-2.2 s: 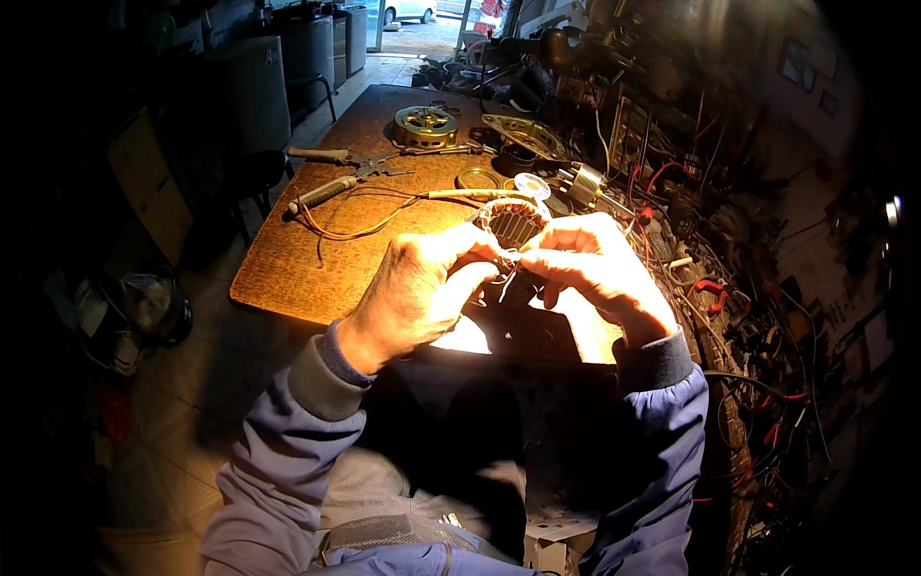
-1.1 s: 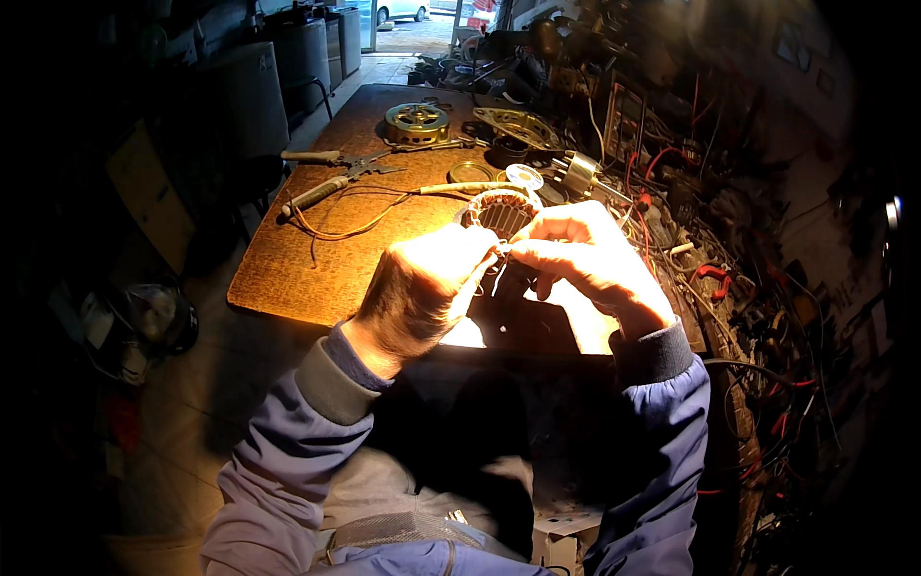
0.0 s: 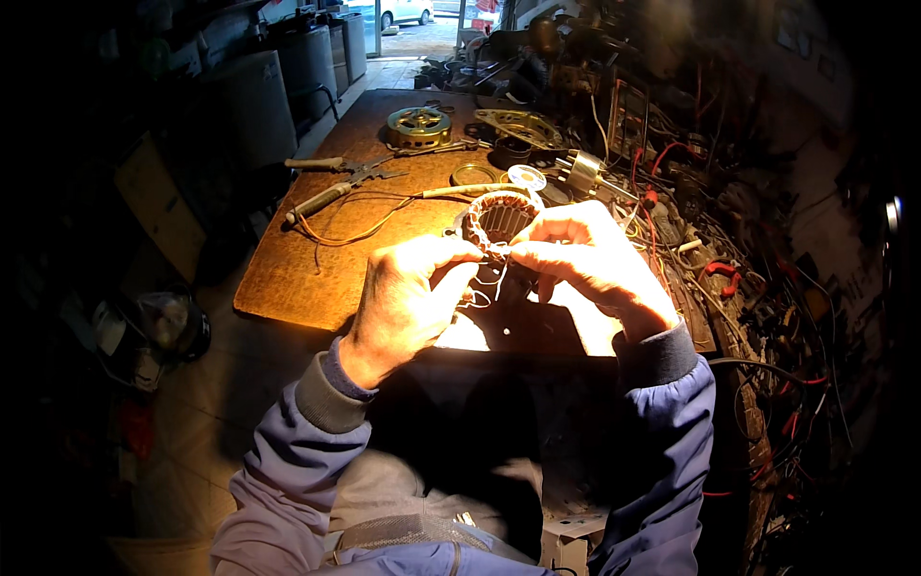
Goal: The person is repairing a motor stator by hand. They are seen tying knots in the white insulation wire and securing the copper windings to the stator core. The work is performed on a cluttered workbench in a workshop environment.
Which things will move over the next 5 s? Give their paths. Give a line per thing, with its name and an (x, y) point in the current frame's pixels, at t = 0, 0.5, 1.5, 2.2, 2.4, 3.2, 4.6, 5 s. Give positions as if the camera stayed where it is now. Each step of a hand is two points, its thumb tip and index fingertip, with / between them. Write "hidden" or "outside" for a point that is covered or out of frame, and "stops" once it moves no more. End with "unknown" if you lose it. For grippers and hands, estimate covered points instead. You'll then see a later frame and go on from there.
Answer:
white binding string: (486, 284) (495, 280) (492, 279) (500, 271) (500, 270) (501, 268) (503, 272) (503, 281)
left hand: (471, 266)/(478, 250) (475, 269)/(476, 255) (479, 265)/(483, 259) (484, 257)/(479, 250) (485, 257)/(478, 250) (483, 258)/(484, 245) (499, 290)/(487, 258) (485, 279)/(481, 268)

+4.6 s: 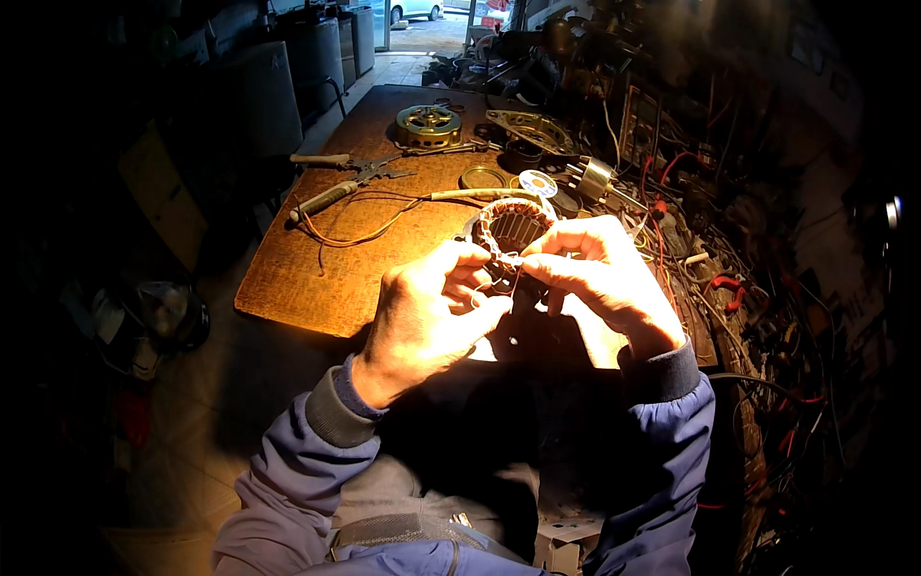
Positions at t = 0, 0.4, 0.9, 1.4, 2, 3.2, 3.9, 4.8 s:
white binding string: (507, 281) (506, 290) (497, 305) (489, 290) (493, 288) (455, 131) (502, 262) (503, 266)
left hand: (502, 299)/(490, 266) (488, 286)/(484, 275) (499, 281)/(484, 283) (470, 254)/(462, 237) (507, 270)/(508, 263) outside (496, 304)/(500, 277) (485, 249)/(489, 231)
right hand: (527, 265)/(528, 272) (527, 267)/(527, 274) (525, 271)/(523, 275) (526, 287)/(532, 278) (529, 304)/(529, 282) (526, 284)/(531, 277) (524, 271)/(523, 277) (521, 272)/(517, 276)

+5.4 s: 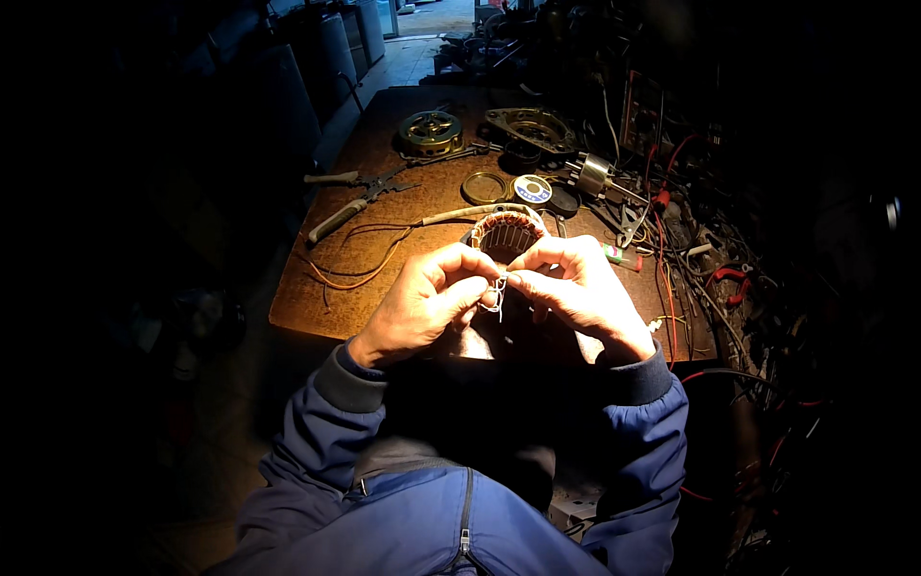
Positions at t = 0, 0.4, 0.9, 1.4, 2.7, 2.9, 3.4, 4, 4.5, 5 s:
white binding string: (497, 295) (495, 315) (497, 292) (451, 327) (490, 301) (480, 308) (493, 299) (499, 289) stops
left hand: (483, 285)/(499, 277) (485, 320)/(510, 296) (485, 320)/(500, 306) (390, 397)/(403, 364) (481, 303)/(482, 299) (471, 292)/(473, 282) (472, 303)/(476, 291) (494, 297)/(492, 291) (489, 298)/(486, 293) (478, 305)/(488, 285)

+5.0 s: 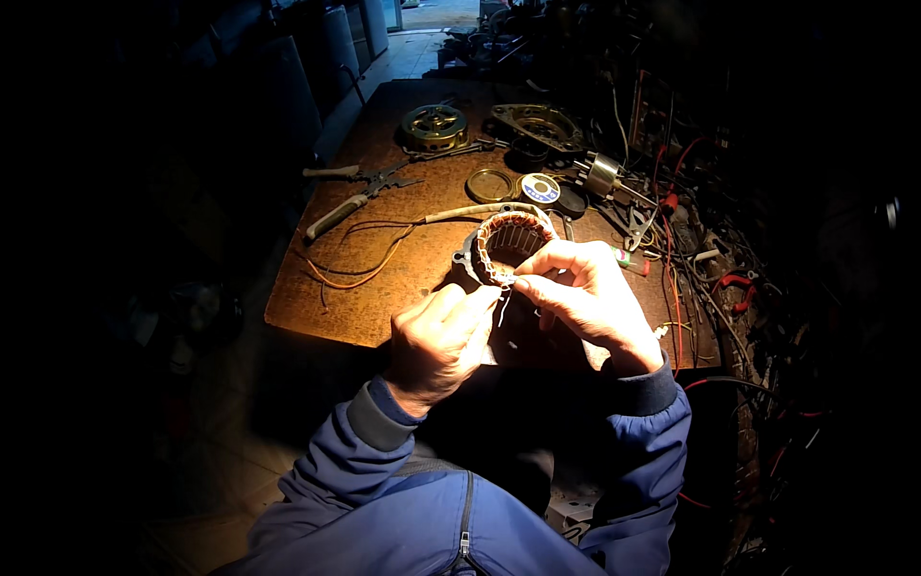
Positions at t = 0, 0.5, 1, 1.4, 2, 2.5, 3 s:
white binding string: (504, 295) (505, 287) (499, 284) (495, 272) (504, 286) (505, 275) (504, 285)
left hand: (483, 308)/(494, 288) (488, 316)/(498, 298) (469, 281)/(486, 266) (493, 243)/(496, 251) (492, 276)/(482, 259) (496, 247)/(482, 277) (505, 212)/(483, 243)

